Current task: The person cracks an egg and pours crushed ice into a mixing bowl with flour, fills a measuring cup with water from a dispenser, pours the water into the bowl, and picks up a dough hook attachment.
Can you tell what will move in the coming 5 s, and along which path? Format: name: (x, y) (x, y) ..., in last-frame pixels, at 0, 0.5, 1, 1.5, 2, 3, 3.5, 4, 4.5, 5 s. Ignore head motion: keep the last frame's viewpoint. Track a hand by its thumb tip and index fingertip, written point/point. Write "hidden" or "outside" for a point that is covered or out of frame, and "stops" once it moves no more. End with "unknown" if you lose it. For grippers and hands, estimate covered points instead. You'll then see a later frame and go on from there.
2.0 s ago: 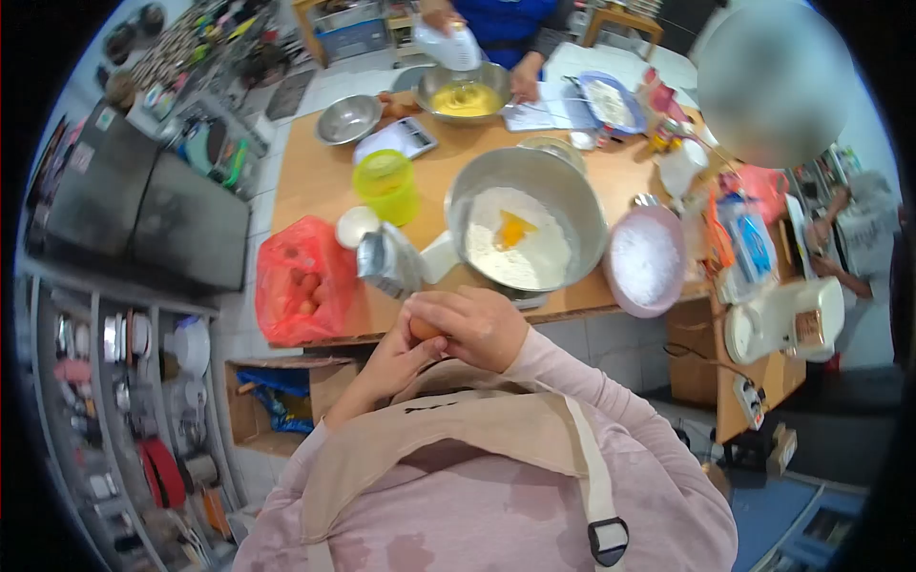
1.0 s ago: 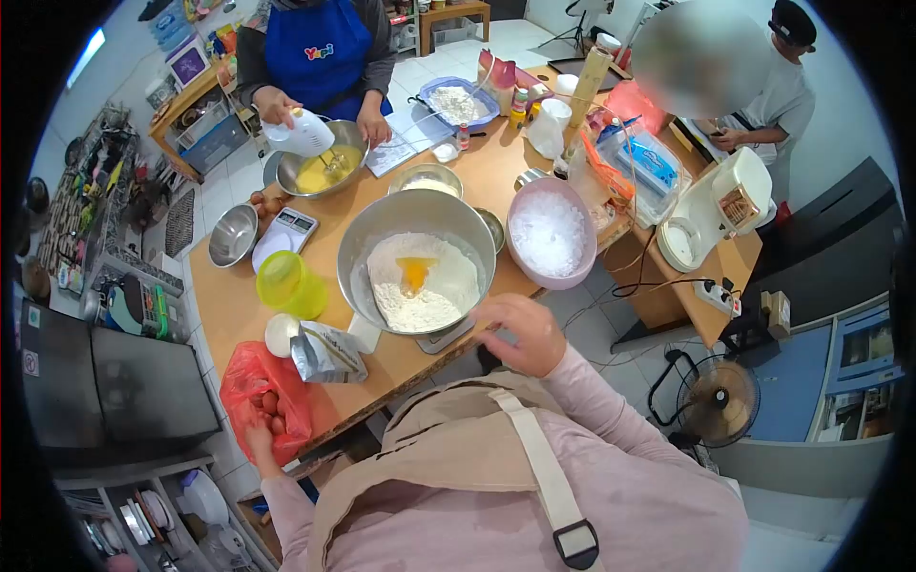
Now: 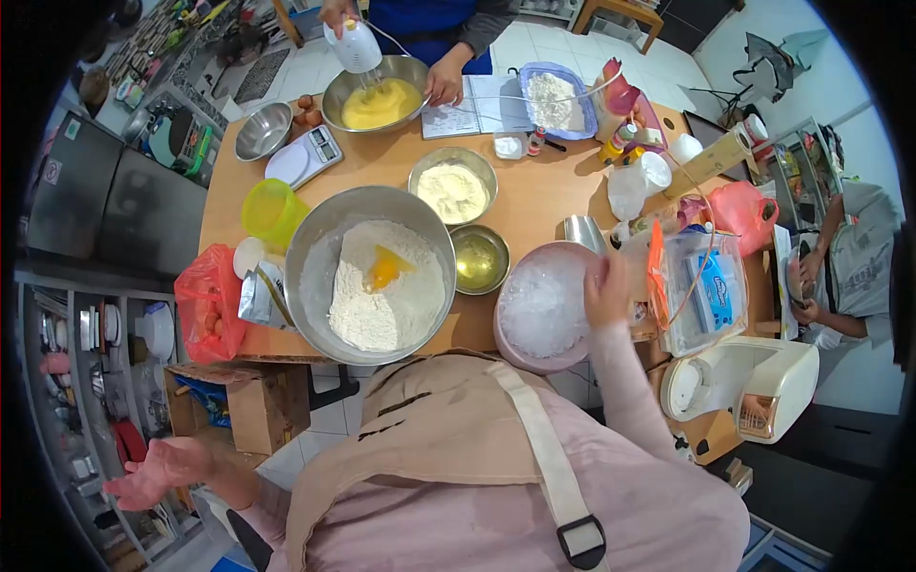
pink bowl of crushed ice: (550, 305) (552, 307) (559, 308) (555, 312) (559, 312) (421, 237) (398, 222) (385, 223) (384, 217) (372, 228)
left hand: (144, 431)/(117, 495) (138, 380)/(91, 438) (359, 381)/(349, 349) (384, 381)/(373, 341) (382, 381)/(367, 343) (314, 416)/(305, 398) (304, 421)/(295, 405) stops
right hand: (590, 271)/(603, 258) (551, 355)/(558, 342) (573, 353)/(586, 342) (561, 356)/(565, 348) (571, 362)/(585, 350) (514, 242)/(508, 212) (484, 218)/(482, 195) (468, 223)/(482, 204) (467, 214)/(483, 199) (455, 230)/(469, 213)

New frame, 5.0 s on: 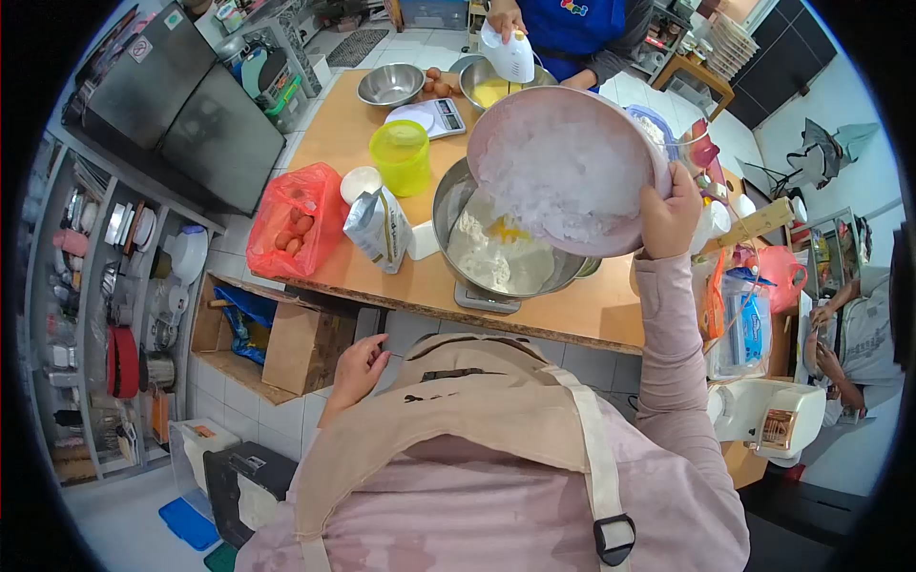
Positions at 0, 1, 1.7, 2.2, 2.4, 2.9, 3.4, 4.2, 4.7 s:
right hand: (649, 185)/(658, 179) (651, 188)/(660, 183) (648, 195)/(659, 192) (656, 189)/(666, 187) (657, 190)/(666, 186) (648, 198)/(656, 193) (660, 198)/(666, 192) stops

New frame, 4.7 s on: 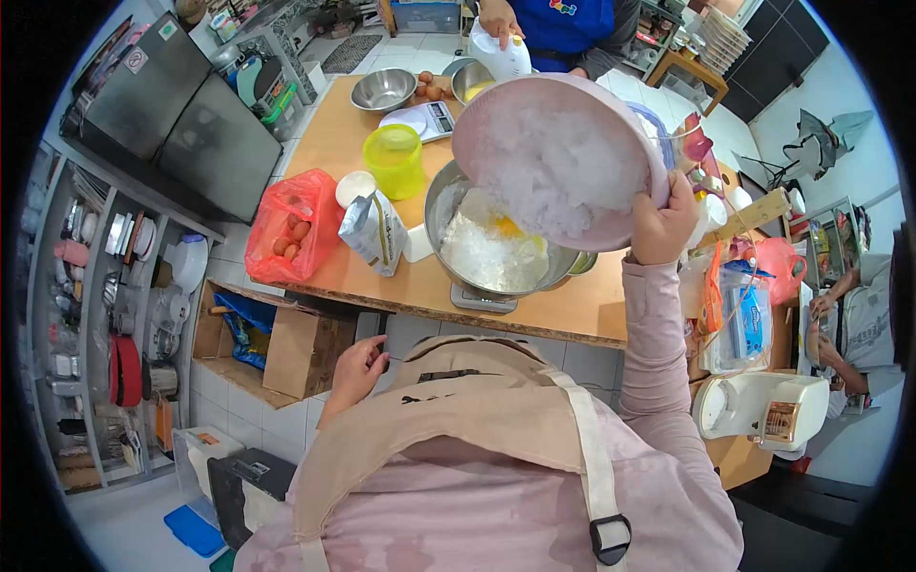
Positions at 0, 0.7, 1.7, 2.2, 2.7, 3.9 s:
pink bowl of crushed ice: (558, 162) (559, 160) (566, 161) (588, 146) (640, 166) (639, 322)
left hand: (386, 358)/(384, 340) (389, 355)/(385, 338) (400, 316)/(384, 289) (397, 309)/(382, 283) (402, 328)/(388, 300) (431, 326)/(425, 301)
right hand: (647, 191)/(655, 190) (643, 190)/(655, 187) (642, 179)/(647, 176) (665, 177)/(666, 160) (699, 215)/(705, 202) (648, 370)/(658, 361)

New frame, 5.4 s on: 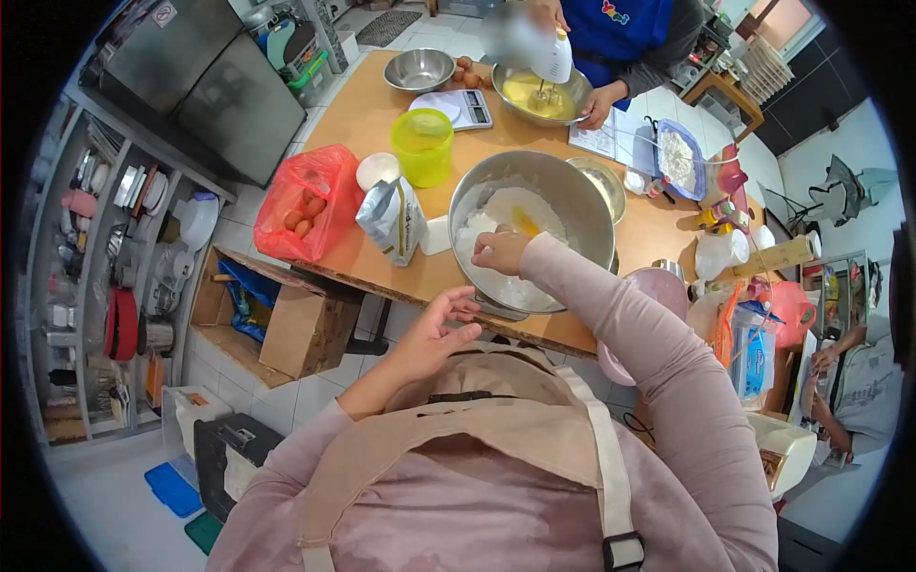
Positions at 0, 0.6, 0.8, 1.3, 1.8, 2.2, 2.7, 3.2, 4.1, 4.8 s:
large chunk of ice: hidden hidden (517, 263) (666, 236) hidden hidden hidden hidden hidden hidden
small clump of ice: hidden hidden hidden hidden hidden hidden hidden hidden (654, 207) (647, 322)
left hand: (477, 330)/(473, 291) (475, 317)/(467, 277) (471, 316)/(462, 275) (461, 318)/(453, 281) (460, 310)/(452, 274) (445, 315)/(437, 280) (423, 324)/(412, 290) (429, 317)/(420, 282) (437, 325)/(429, 289) (436, 325)/(428, 290)
right hand: (473, 263)/(480, 252) (494, 293)/(490, 280) (505, 263)/(500, 248) (670, 235)/(667, 213) (659, 293)/(664, 288) (578, 223)/(573, 203) (536, 305)/(475, 262) (525, 279)/(511, 275) (652, 226)/(647, 214) (647, 333)/(650, 319)

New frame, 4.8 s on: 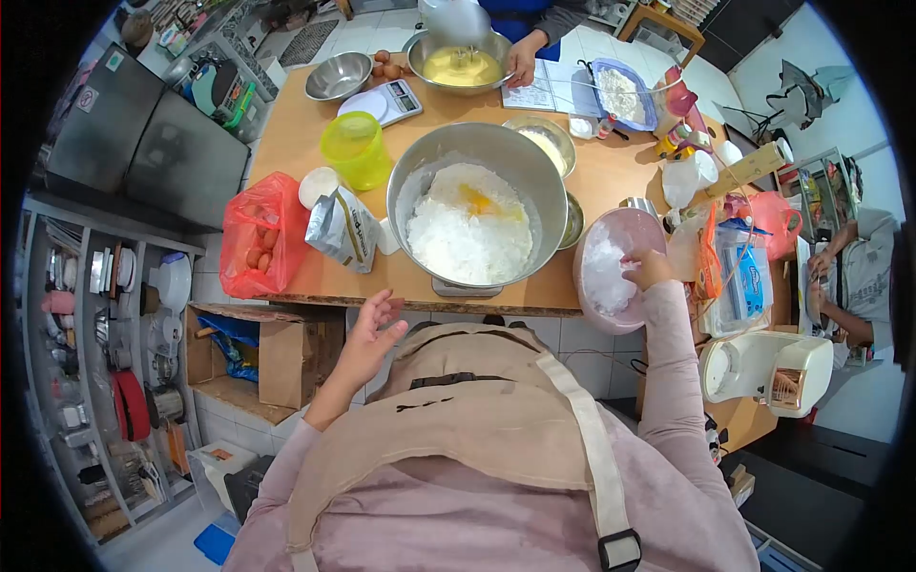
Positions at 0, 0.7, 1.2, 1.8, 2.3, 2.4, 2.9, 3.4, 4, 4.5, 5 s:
left hand: (403, 324)/(389, 291) (400, 326)/(381, 293) (385, 339)/(364, 310) (386, 331)/(366, 301) (389, 334)/(369, 304) (390, 334)/(370, 304) (386, 337)/(367, 308) (406, 319)/(390, 288) (407, 324)/(390, 291) (388, 343)/(373, 311) (368, 357)/(350, 327)
right hand: (628, 276)/(627, 261) (542, 196)/(534, 180) (466, 243)/(418, 228) (463, 230)/(431, 228) (484, 273)/(448, 260) (482, 268)/(456, 261) (495, 217)/(482, 214) (643, 261)/(641, 253) (631, 260)/(631, 247) (638, 268)/(641, 253) (495, 261)/(444, 246)

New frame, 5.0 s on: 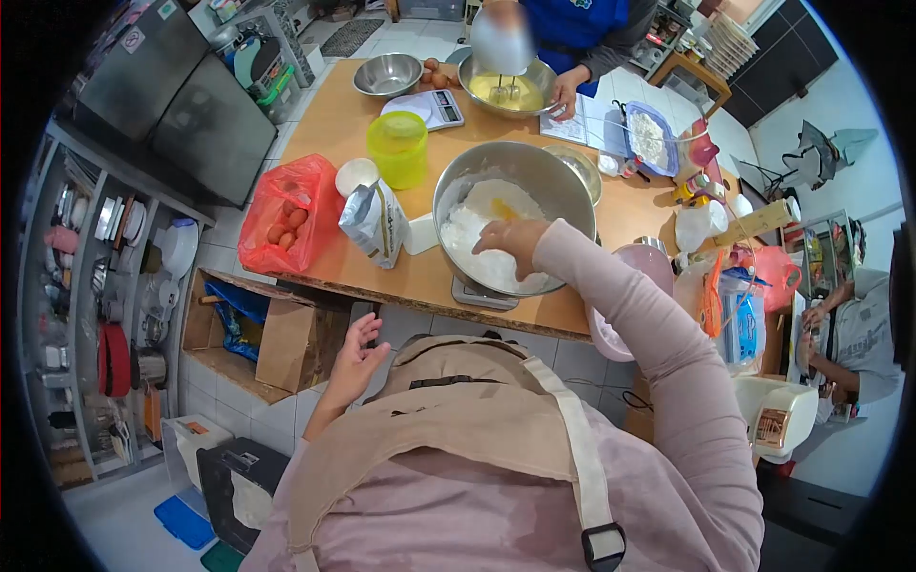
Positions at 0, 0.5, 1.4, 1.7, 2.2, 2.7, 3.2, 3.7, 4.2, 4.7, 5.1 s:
left hand: (387, 347)/(371, 316) (386, 347)/(370, 317) (401, 339)/(389, 307) (407, 337)/(396, 304) (399, 346)/(387, 313) (370, 359)/(353, 326) (382, 423)/(341, 405) (329, 514)/(326, 513) outside/(215, 544) (182, 548)/(188, 544) (113, 454)/(114, 421)
right hand: (521, 275)/(477, 252) (515, 275)/(494, 270) (634, 301)/(633, 293) (641, 306)/(647, 301) (651, 299)/(651, 294) (663, 287)/(670, 280) (493, 398)/(471, 381) (316, 504)/(312, 497) (216, 537)/(200, 518) (180, 495)/(187, 489) (128, 464)/(116, 465)

